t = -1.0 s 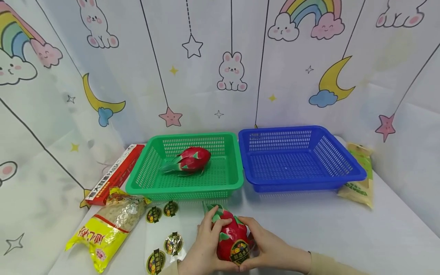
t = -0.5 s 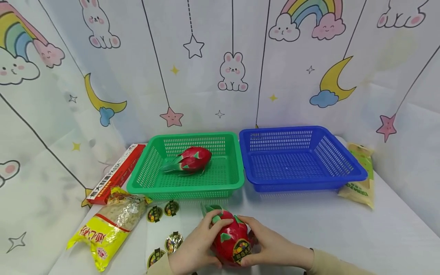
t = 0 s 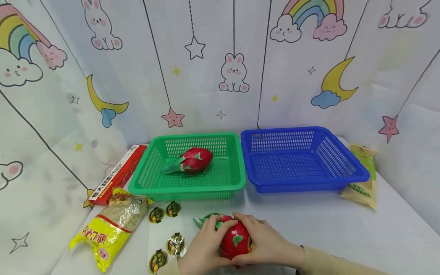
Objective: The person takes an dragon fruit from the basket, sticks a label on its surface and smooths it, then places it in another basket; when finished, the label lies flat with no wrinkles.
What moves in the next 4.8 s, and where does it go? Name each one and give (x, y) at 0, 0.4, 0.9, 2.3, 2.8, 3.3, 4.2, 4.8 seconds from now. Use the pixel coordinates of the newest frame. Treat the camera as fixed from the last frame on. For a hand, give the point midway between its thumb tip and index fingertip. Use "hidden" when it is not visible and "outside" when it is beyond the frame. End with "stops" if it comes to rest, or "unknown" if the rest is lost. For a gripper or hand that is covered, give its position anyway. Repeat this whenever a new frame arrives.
red dragon fruit: (232, 238) (232, 238) (238, 237) (270, 193) (277, 174) (280, 165) (276, 155) (275, 152)
left hand: (239, 244) (236, 242) (229, 237) (233, 208) (253, 204) (262, 193) (266, 185) (265, 185)
right hand: (232, 238) (230, 242) (236, 241) (268, 197) (277, 174) (281, 166) (276, 154) (272, 150)

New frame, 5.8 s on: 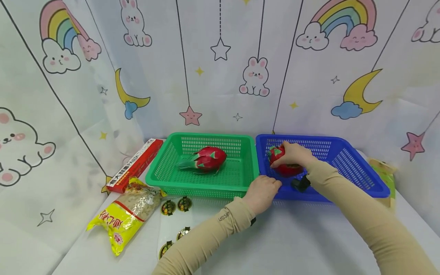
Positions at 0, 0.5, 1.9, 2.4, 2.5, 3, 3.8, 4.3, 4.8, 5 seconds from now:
red dragon fruit: (284, 160) (281, 164) (280, 170) (281, 171) stops
right hand: (278, 157) (276, 157) (278, 173) (280, 177) (280, 177) (280, 175) (282, 163) stops

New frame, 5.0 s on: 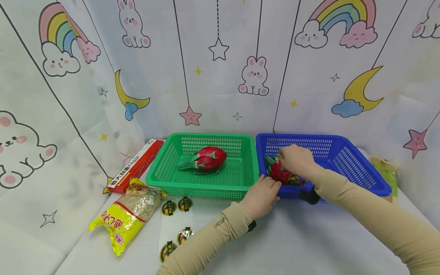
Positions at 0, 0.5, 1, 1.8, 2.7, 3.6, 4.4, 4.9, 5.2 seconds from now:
left hand: (282, 192) (282, 192) (275, 192) (258, 198) (238, 209) (224, 195) (227, 181) (229, 163) (228, 157)
right hand: (284, 161) (284, 162) (286, 172) (282, 189) (273, 208) (243, 193) (239, 190) stops

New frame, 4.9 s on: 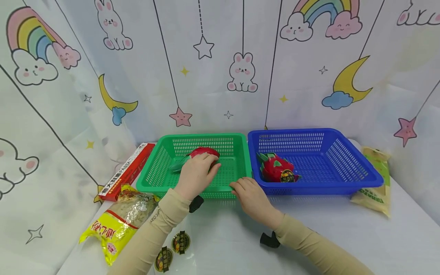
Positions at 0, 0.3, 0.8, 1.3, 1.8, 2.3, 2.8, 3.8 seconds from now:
left hand: (220, 164) (219, 157) (221, 149) (222, 146) (221, 146) (216, 148) (213, 146) (214, 154)

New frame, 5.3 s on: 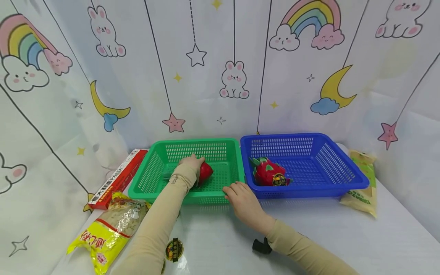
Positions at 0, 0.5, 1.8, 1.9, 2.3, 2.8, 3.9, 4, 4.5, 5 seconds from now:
red dragon fruit: (197, 171) (196, 170) (193, 161) (195, 161) (199, 160) (206, 163) (214, 171) (216, 172) (221, 177) (223, 182)
left hand: (202, 171) (200, 170) (197, 162) (198, 162) (203, 162) (210, 166) (219, 173) (221, 175) (225, 178) (225, 184)
right hand: (225, 194) (225, 195) (225, 194) (225, 194) (225, 194) (225, 194) (229, 179) (229, 178) (226, 181) (231, 186)

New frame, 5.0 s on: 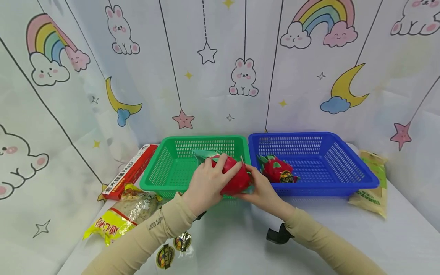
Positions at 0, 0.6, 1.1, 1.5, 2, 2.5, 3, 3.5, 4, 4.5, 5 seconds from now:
red dragon fruit: (231, 176) (237, 190) (241, 205) (245, 215) (253, 239) (251, 245) (250, 242) (249, 239) (248, 238) (251, 235) (256, 233)
left hand: (233, 179) (240, 195) (246, 212) (249, 222) (258, 249) (255, 256) (254, 251) (250, 246) (254, 248) (252, 237) (246, 233)
right hand: (238, 181) (243, 196) (249, 209) (254, 216) (255, 234) (255, 243) (255, 245) (256, 246) (256, 244) (263, 238) (263, 231)

